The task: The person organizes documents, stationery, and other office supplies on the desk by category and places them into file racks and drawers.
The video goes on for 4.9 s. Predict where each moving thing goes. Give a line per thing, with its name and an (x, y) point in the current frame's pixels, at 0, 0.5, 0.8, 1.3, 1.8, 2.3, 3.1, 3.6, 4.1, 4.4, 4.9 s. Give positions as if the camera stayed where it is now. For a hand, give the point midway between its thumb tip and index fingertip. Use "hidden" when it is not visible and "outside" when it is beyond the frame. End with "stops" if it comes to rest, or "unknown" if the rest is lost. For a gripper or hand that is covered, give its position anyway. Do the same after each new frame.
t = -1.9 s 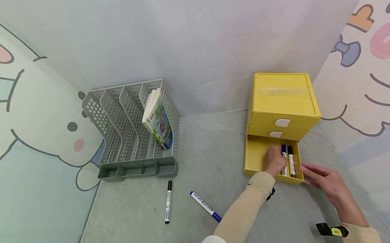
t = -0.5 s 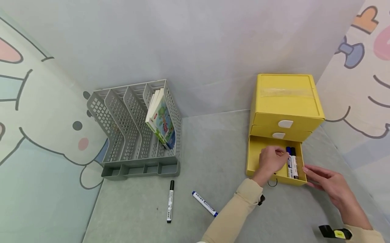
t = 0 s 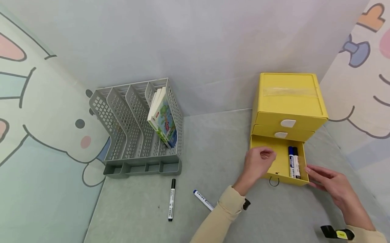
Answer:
blue-capped whiteboard marker: (206, 202) (206, 202) (206, 202) (206, 202) (206, 202) (210, 204) (209, 200) (210, 195) (216, 184) (224, 176) (244, 160)
left hand: (279, 156) (255, 159) (240, 163) (212, 177) (197, 188) (200, 196) (202, 192) (204, 186) (210, 174) (219, 166) (243, 149)

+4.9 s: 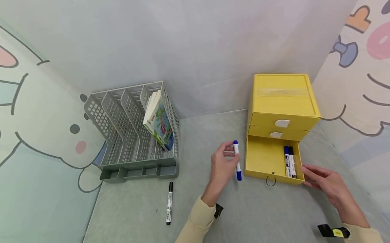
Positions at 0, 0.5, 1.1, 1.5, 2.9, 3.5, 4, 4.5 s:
blue-capped whiteboard marker: (238, 161) (260, 143) (272, 154) (273, 156) (274, 165) (279, 163) (283, 161) (283, 161)
left hand: (239, 150) (266, 140) (287, 156) (288, 163) (274, 155) unknown

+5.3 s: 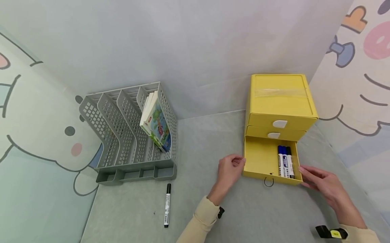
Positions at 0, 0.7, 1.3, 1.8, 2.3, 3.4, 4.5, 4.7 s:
black-capped whiteboard marker: (167, 205) (167, 205) (167, 205) (167, 205) (168, 205) (189, 196) (220, 173) (225, 170)
left hand: (247, 161) (216, 169) (190, 179) (169, 189) (166, 196) (190, 188) (226, 169) (232, 165)

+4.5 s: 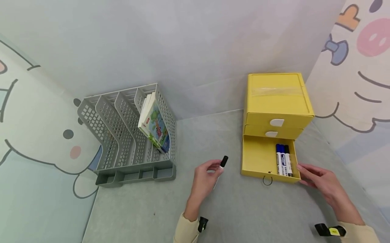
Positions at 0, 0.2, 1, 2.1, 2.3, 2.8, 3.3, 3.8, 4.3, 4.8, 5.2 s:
black-capped whiteboard marker: (218, 173) (223, 169) (254, 157) (275, 156) (272, 156) (272, 156) (276, 156) (276, 157) (269, 158) stops
left hand: (224, 168) (230, 164) (257, 148) (282, 151) (278, 151) (276, 154) (279, 155) (279, 156) (278, 150) (272, 143) (268, 129)
right hand: (300, 168) (301, 168) (301, 169) (299, 169) (299, 169) (300, 169) (300, 169) (299, 169) (302, 169) (307, 169) (301, 182)

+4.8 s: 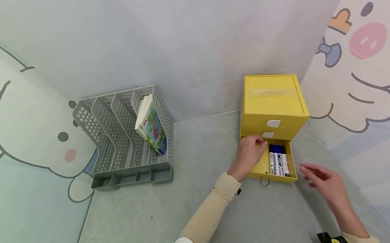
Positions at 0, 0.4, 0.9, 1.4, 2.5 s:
yellow drawer with ring pull: (268, 160) (268, 160) (268, 160) (267, 158) (266, 146)
left hand: (269, 144) (265, 130) (267, 115) (262, 114) (261, 114)
right hand: (303, 169) (298, 182) (276, 186) (271, 186) (267, 156)

